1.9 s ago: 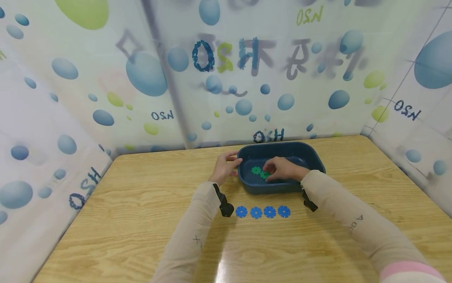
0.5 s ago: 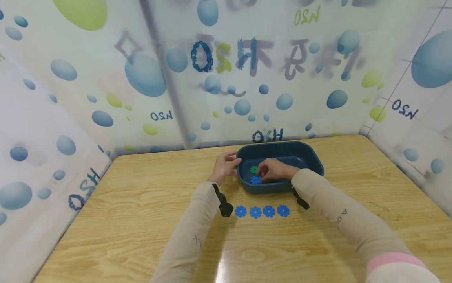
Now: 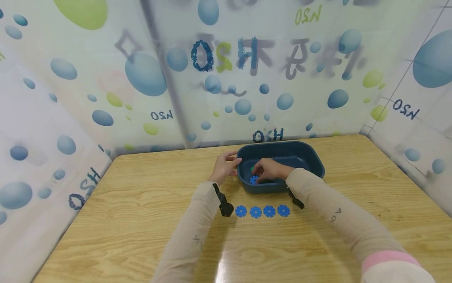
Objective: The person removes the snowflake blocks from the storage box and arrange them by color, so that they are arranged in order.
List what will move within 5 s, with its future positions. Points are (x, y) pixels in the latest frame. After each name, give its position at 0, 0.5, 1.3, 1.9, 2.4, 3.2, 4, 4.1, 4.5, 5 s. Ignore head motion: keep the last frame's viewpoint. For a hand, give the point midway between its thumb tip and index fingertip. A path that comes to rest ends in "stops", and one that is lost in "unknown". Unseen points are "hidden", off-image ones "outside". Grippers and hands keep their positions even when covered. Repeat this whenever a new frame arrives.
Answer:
blue snowflake block: (254, 180) (255, 179) (264, 174) (280, 179) (294, 202) (299, 208) stops
right hand: (251, 180) (253, 178) (262, 170) (277, 174) (290, 198) (294, 205) (294, 203) (294, 202) (285, 186) (268, 162)

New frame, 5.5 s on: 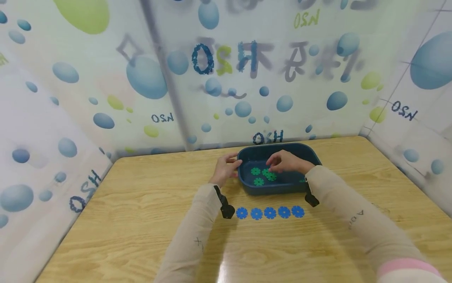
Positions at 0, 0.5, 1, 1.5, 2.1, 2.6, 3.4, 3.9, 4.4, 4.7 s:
green snowflake block: (272, 177) (272, 177) (271, 178) (271, 176) (266, 171) (256, 200) (243, 227) stops
right hand: (265, 168) (267, 174) (267, 178) (269, 174) (263, 168) (252, 197) (238, 223) (237, 224) (239, 213) (248, 193)

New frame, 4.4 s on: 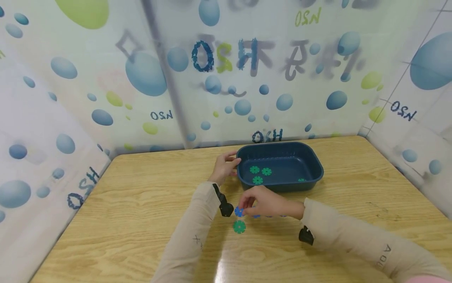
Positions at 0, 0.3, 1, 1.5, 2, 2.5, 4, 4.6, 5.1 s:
green snowflake block: (266, 171) (266, 171) (266, 171) (266, 171) (265, 171) (266, 172) (262, 182) (256, 222) (257, 227)
right hand: (238, 212) (247, 192) (262, 165) (262, 168) (263, 171) (264, 173) (258, 179) (251, 217) (251, 223)

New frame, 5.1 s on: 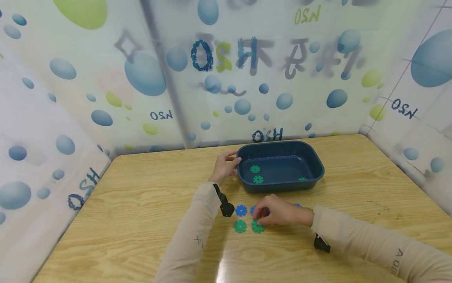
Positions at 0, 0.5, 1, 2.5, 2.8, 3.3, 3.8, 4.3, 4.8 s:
green snowflake block: (258, 179) (258, 179) (258, 179) (258, 179) (257, 179) (257, 179) (260, 178) (263, 176) (268, 172)
right hand: (252, 223) (252, 223) (252, 215) (255, 175) (254, 178) (254, 180) (258, 178) (260, 174) (264, 170)

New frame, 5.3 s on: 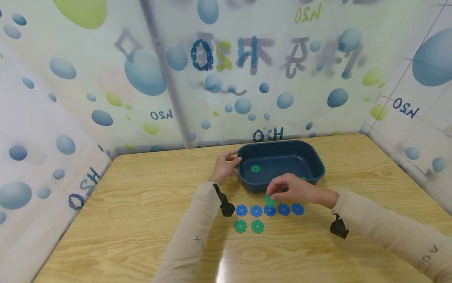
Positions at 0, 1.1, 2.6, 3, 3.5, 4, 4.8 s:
green snowflake block: (270, 200) (273, 225) stops
right hand: (266, 198) (267, 223) (260, 164) (255, 157) (252, 163) (252, 167) (251, 170)

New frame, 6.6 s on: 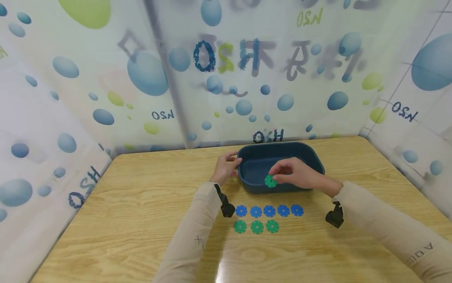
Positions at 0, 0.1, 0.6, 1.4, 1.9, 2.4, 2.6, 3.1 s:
green snowflake block: (270, 181) (274, 188) (286, 213) (288, 224) stops
right hand: (269, 177) (271, 184) (281, 210) (283, 221) (284, 200) (287, 169) (287, 169) (285, 174)

